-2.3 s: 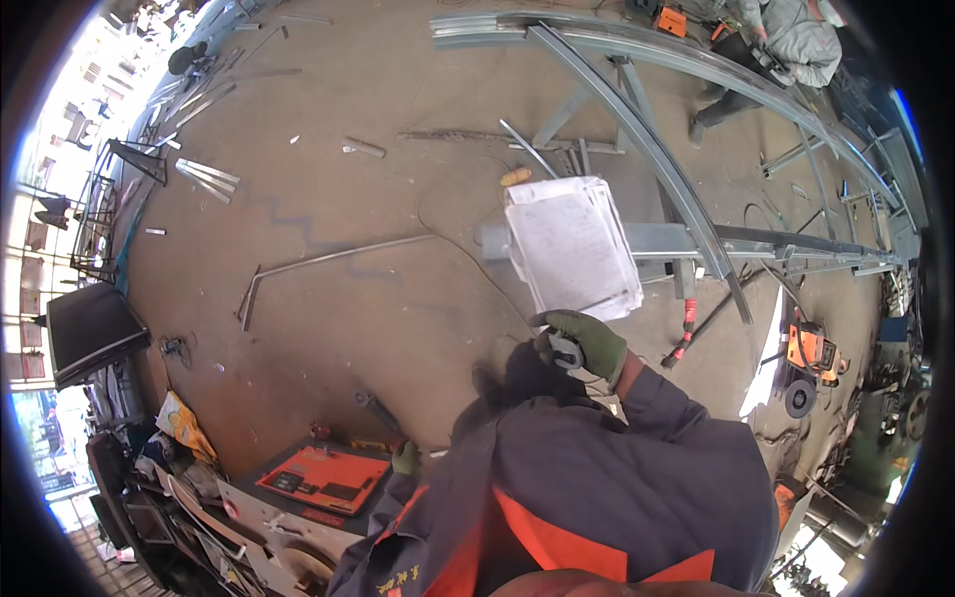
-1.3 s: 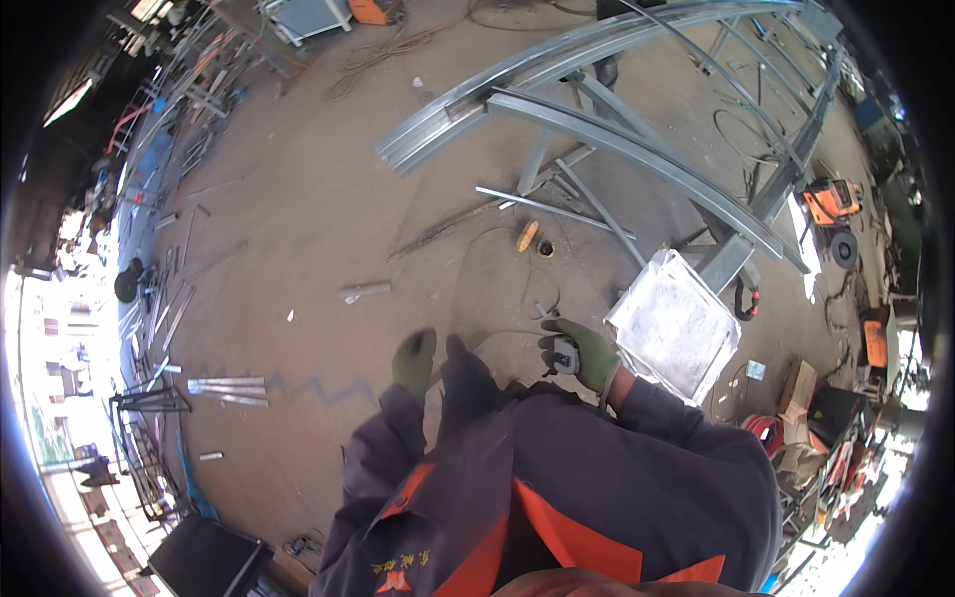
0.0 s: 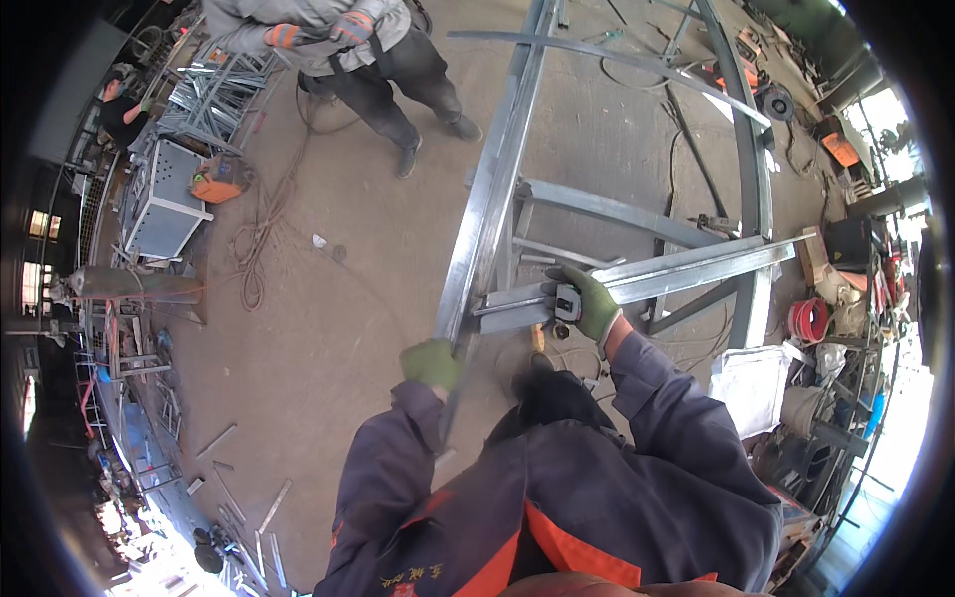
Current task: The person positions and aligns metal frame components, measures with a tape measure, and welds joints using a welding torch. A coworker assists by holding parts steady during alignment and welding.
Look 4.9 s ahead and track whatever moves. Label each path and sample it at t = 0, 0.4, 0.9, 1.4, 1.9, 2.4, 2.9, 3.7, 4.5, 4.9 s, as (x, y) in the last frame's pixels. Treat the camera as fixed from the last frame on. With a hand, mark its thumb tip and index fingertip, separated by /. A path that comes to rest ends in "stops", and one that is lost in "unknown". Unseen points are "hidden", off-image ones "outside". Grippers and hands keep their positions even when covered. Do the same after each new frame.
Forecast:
tape measure: (567, 301) (563, 306) (558, 305) (560, 304) (558, 302) (555, 301) (557, 311) (513, 414) (504, 422) (499, 419)
long galvanized steel rail: (489, 187) (458, 239) (451, 242) (460, 235) (453, 234) (446, 248) (443, 298) (488, 207) stops
left hand: (461, 347)/(446, 354) (454, 353)/(437, 360) (454, 352)/(436, 363) (450, 369)/(432, 377) (452, 328)/(431, 311) (440, 358)/(416, 339) (452, 381)/(422, 358) (528, 422)/(514, 394) (501, 405)/(511, 398) (495, 397)/(503, 385)
right hand: (567, 269)/(549, 273) (563, 271)/(543, 275) (558, 271)/(538, 278) (560, 268)/(541, 274) (558, 268)/(539, 271) (555, 263)/(538, 267) (552, 284)/(533, 281) (508, 404)/(492, 390) (496, 394)/(481, 378) (488, 387)/(474, 372)

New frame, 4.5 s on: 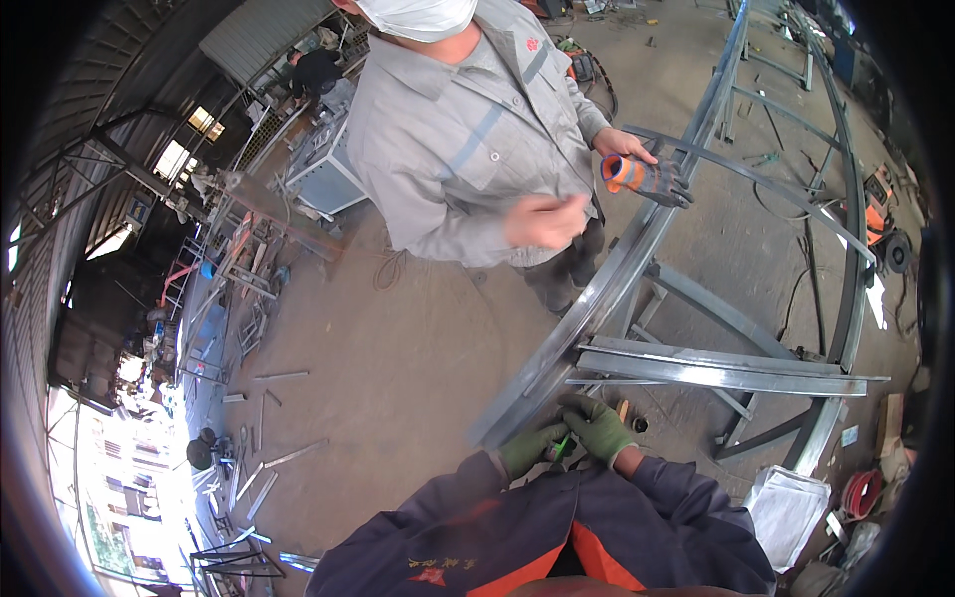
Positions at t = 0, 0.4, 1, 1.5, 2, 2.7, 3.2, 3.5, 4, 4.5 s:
tape measure: (561, 446) (558, 442) (555, 440) (558, 452) (560, 456) (488, 462) (485, 466) (482, 462) stops
left hand: (566, 430)/(576, 431) (564, 421)/(575, 418) (563, 418)/(568, 421) (568, 440)/(572, 444) (572, 443)/(573, 451) (497, 453)/(495, 459) (494, 444)/(494, 453) (494, 439)/(495, 447) stops
right hand: (567, 417)/(561, 401) (564, 406)/(558, 391) (567, 396)/(563, 381) (602, 375)/(601, 360) (648, 341)/(644, 327) (674, 342)/(678, 334) (676, 341)/(679, 332) (676, 338)/(679, 331) (678, 337)/(681, 337) (674, 336)/(681, 328)

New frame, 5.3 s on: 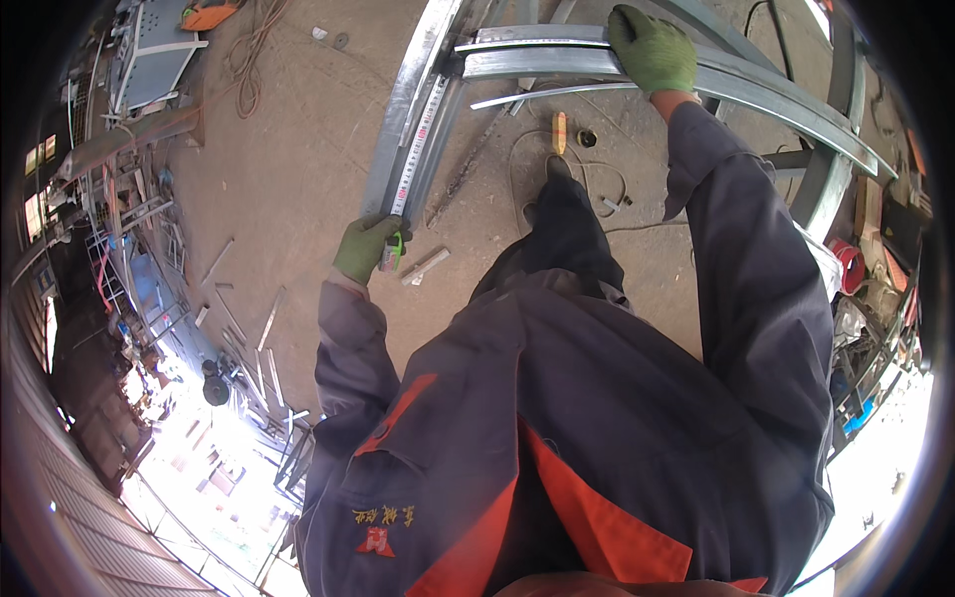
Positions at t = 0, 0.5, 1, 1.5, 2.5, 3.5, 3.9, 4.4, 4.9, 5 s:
short galvanized steel channel: (691, 70) (692, 70) (690, 68) (690, 68) (688, 68) (722, 68) (724, 69) (710, 71) (694, 66) (693, 67)

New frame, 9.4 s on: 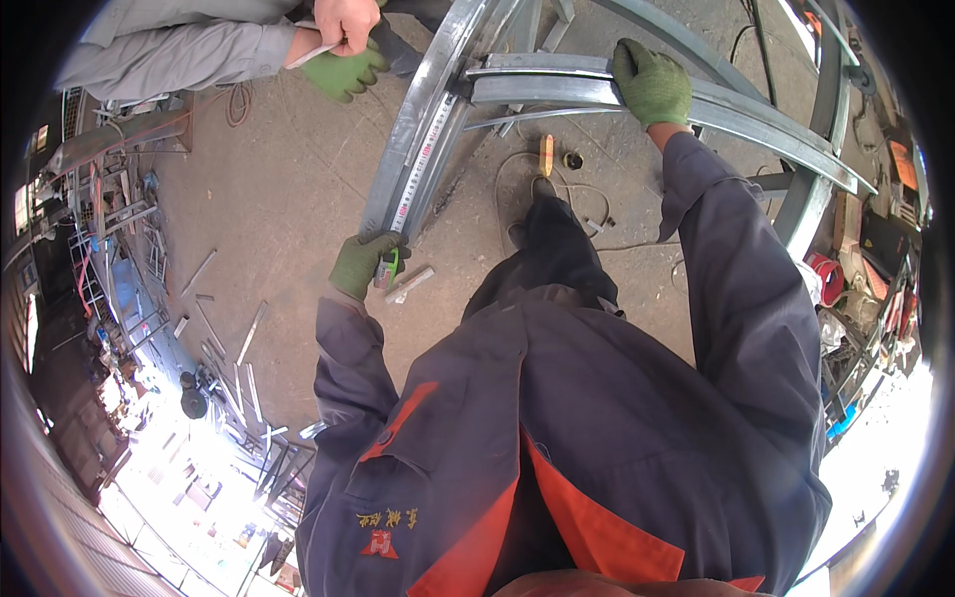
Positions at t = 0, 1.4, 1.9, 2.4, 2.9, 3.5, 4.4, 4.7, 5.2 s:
tape measure: (388, 267) (387, 266) (396, 259) (395, 261) (394, 263) (393, 266) (388, 266) (390, 266) (408, 250)

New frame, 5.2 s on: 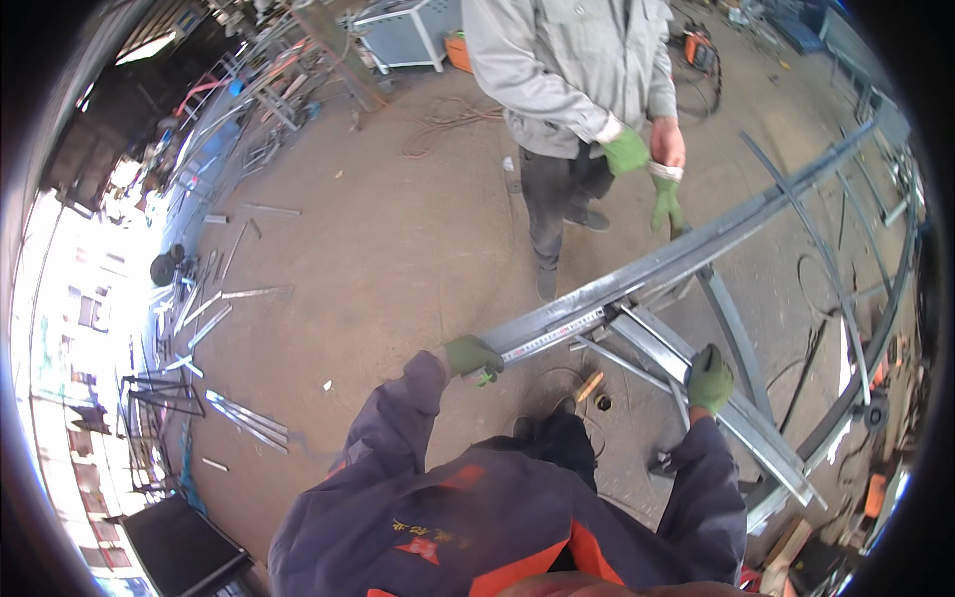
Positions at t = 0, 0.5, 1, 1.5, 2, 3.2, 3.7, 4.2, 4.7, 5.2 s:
tape measure: (482, 375) (470, 377) (478, 378) (470, 380) (467, 377) stops
right hand: (700, 353)/(710, 340) (702, 352)/(708, 345) (701, 355)/(706, 345) (700, 353)/(703, 346) (697, 353)/(702, 345) (698, 351)/(702, 345) (698, 352)/(702, 343) (698, 352)/(702, 346) (601, 354)/(610, 332) (551, 356)/(555, 338)

